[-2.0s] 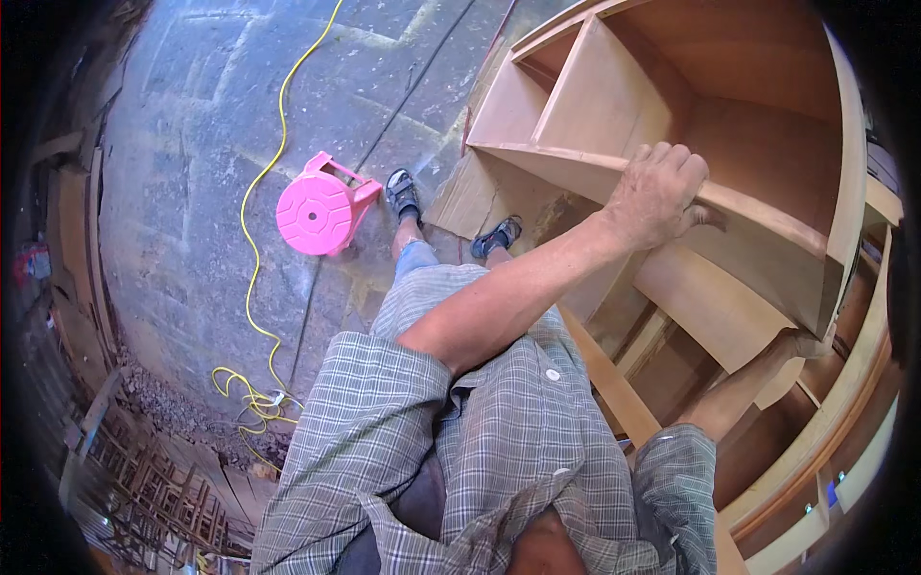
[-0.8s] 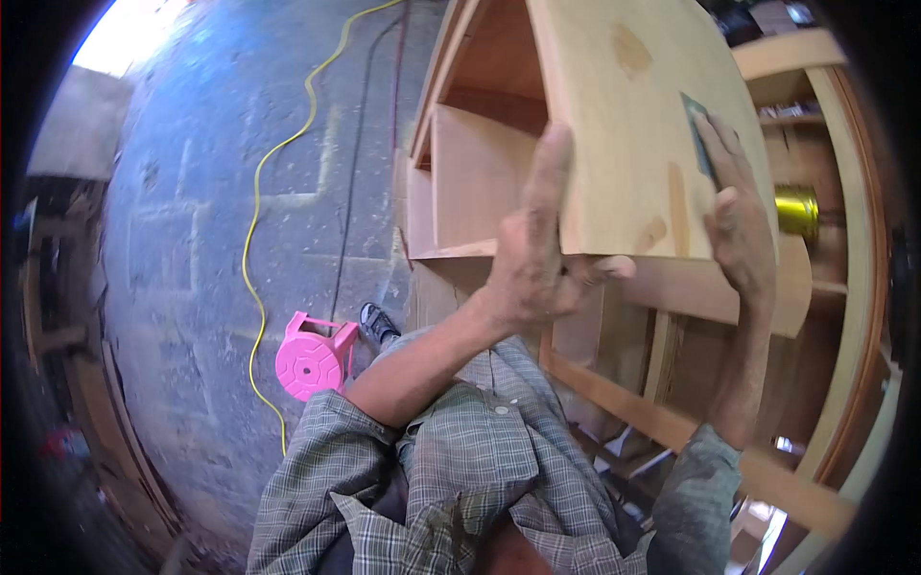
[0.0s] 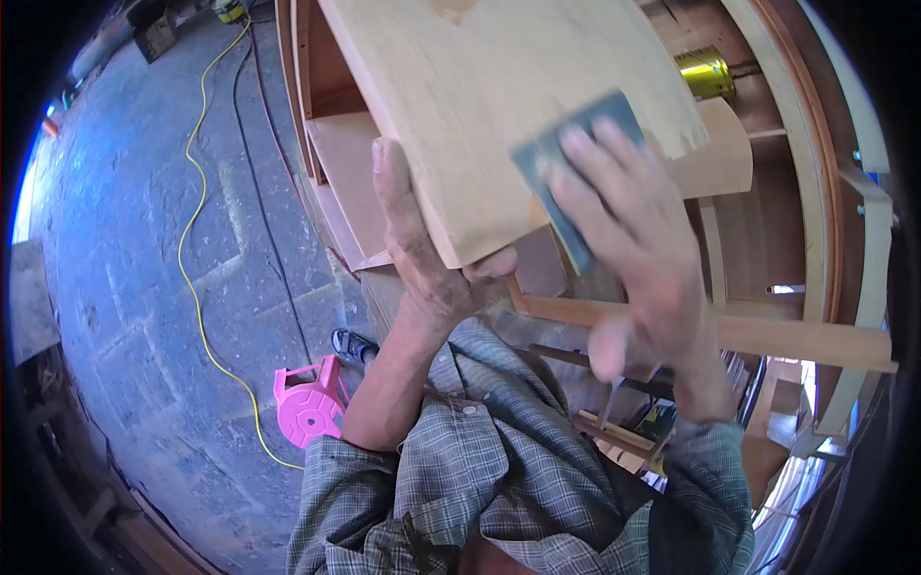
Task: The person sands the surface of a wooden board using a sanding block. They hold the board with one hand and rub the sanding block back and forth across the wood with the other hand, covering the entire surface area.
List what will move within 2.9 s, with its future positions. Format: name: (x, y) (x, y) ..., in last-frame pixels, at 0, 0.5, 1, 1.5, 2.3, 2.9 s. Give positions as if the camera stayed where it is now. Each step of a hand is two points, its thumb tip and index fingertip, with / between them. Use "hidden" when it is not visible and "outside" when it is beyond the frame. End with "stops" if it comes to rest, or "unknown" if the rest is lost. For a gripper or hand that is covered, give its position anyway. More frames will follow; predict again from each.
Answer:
blue-green sanding block: (578, 175) (559, 120) (417, 1) outside outside (503, 146)
left hand: (534, 263)/(375, 150) (483, 262)/(361, 126) unknown
right hand: (538, 308)/(547, 156) (556, 279)/(539, 106) (394, 114)/(374, 19) (372, 23)/outside outside (467, 240)/(473, 118)

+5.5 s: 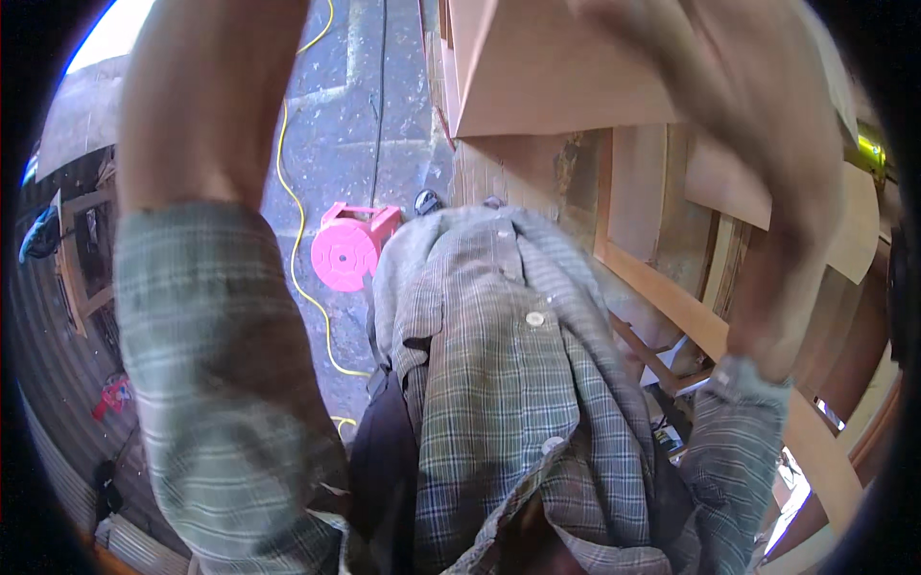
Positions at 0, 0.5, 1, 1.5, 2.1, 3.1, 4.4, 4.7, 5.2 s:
blue-green sanding block: hidden outside (864, 185) hidden (782, 22) (789, 81) (822, 119) (826, 120) (806, 38)
right hand: (589, 94)/outside (428, 10)/outside (825, 176)/(845, 126) unknown

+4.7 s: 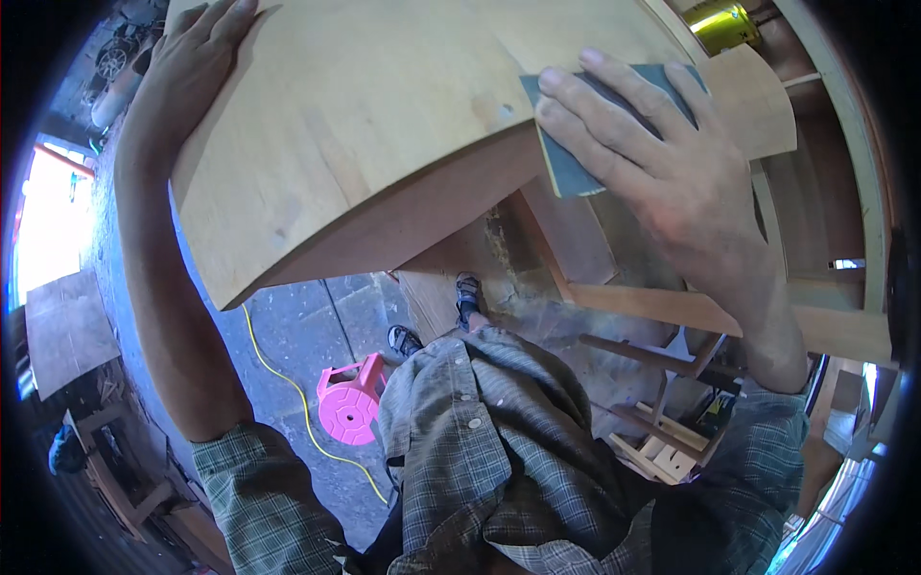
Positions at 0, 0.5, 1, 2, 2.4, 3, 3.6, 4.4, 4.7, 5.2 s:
blue-green sanding block: (612, 126) (540, 56) (605, 121) (540, 51) (559, 105) (531, 104) (626, 112) (453, 141) (448, 121) (424, 117)
left hand: (230, 25)/outside (225, 35)/outside (224, 15)/(222, 3) (250, 6)/outside (245, 4)/outside (233, 27)/(231, 11) (243, 26)/(241, 12) (248, 21)/(246, 14) (251, 22)/(253, 14) (244, 15)/(249, 6)
right hand: (622, 151)/(548, 89) (579, 107)/(515, 56) (620, 128)/(550, 91) (551, 112)/(486, 65) (541, 132)/(481, 79) (524, 125)/(474, 79) (631, 171)/(569, 102) (443, 161)/(353, 121) (431, 158)/(362, 114) (422, 155)/(345, 115)

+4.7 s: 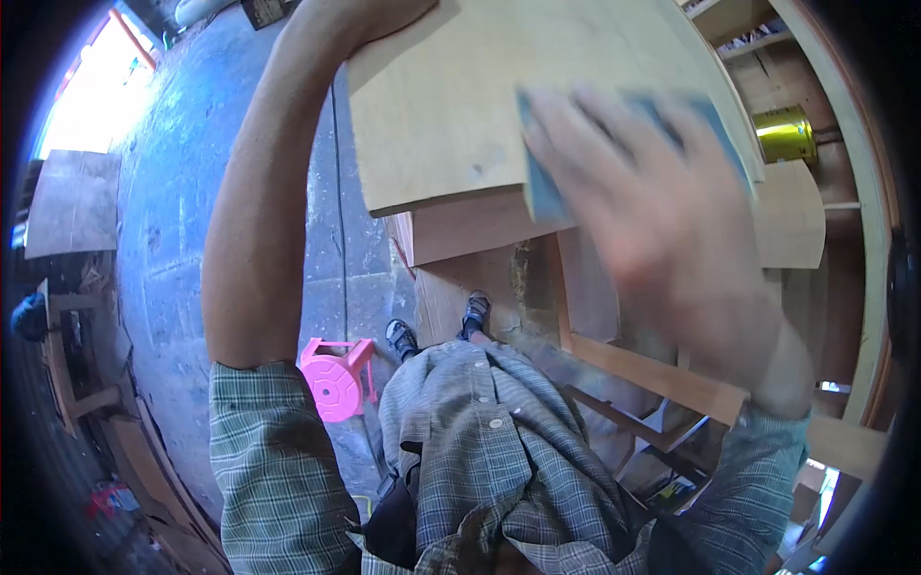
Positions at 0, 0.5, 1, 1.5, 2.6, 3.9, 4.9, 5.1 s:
blue-green sanding block: (619, 151) (606, 139) (523, 30) (580, 115) (607, 118) (526, 384) (755, 189) (761, 185)
left hand: outside outside outside outside outside outside (643, 56)/(607, 9) (627, 54)/(594, 11)
right hand: (594, 172)/(548, 111) (591, 167)/(542, 105) (541, 94)/(513, 63) (591, 161)/(548, 98) (578, 158)/(536, 96) (576, 399)/(549, 376) (736, 203)/(750, 171) (739, 193)/(746, 161)

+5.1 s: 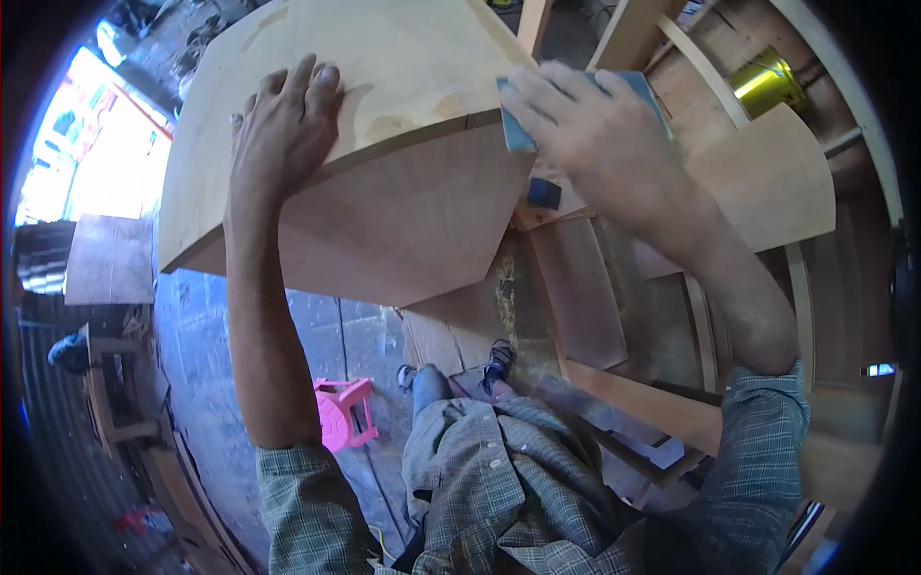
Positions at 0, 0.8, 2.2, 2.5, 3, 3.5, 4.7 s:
blue-green sanding block: (573, 111) (562, 69) (490, 93) (491, 107) (503, 83) (550, 235) (530, 82)
left hand: (325, 85)/(309, 63) (331, 88)/(322, 66) (284, 93)/(285, 109) (288, 93)/(289, 104) (287, 88)/(279, 80) (288, 87)/(277, 83) (290, 91)/(290, 102)
right hand: (543, 140)/(513, 93) (543, 98)/(520, 76) (509, 111)/(469, 87) (515, 123)/(470, 99) (517, 121)/(485, 96) (582, 238)/(550, 219) (529, 112)/(506, 79)

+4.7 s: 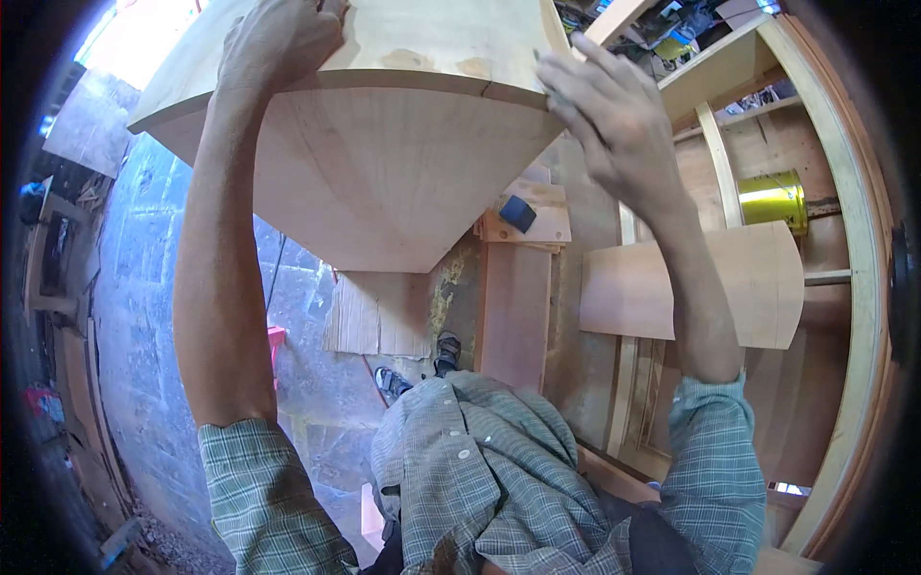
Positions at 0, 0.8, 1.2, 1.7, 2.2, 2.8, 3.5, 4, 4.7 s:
blue-green sanding block: (561, 86) (554, 102) (553, 73) (535, 166) (561, 106) (502, 81) (499, 71) (495, 56) (504, 63)
left hand: outside/(324, 14) outside/(327, 9) (321, 4)/(322, 10) (314, 8)/outside (316, 1)/outside (324, 1)/(322, 13) (328, 5)/(325, 10) (327, 3)/(318, 20) (323, 2)/(316, 23)
right hand: (547, 114)/(540, 75) (546, 116)/(529, 78) (535, 106)/(534, 75) (534, 195)/(522, 159) (517, 122)/(506, 77) (473, 100)/(472, 72) (459, 102)/(455, 64) (468, 89)/(467, 61) (495, 103)/(487, 61)

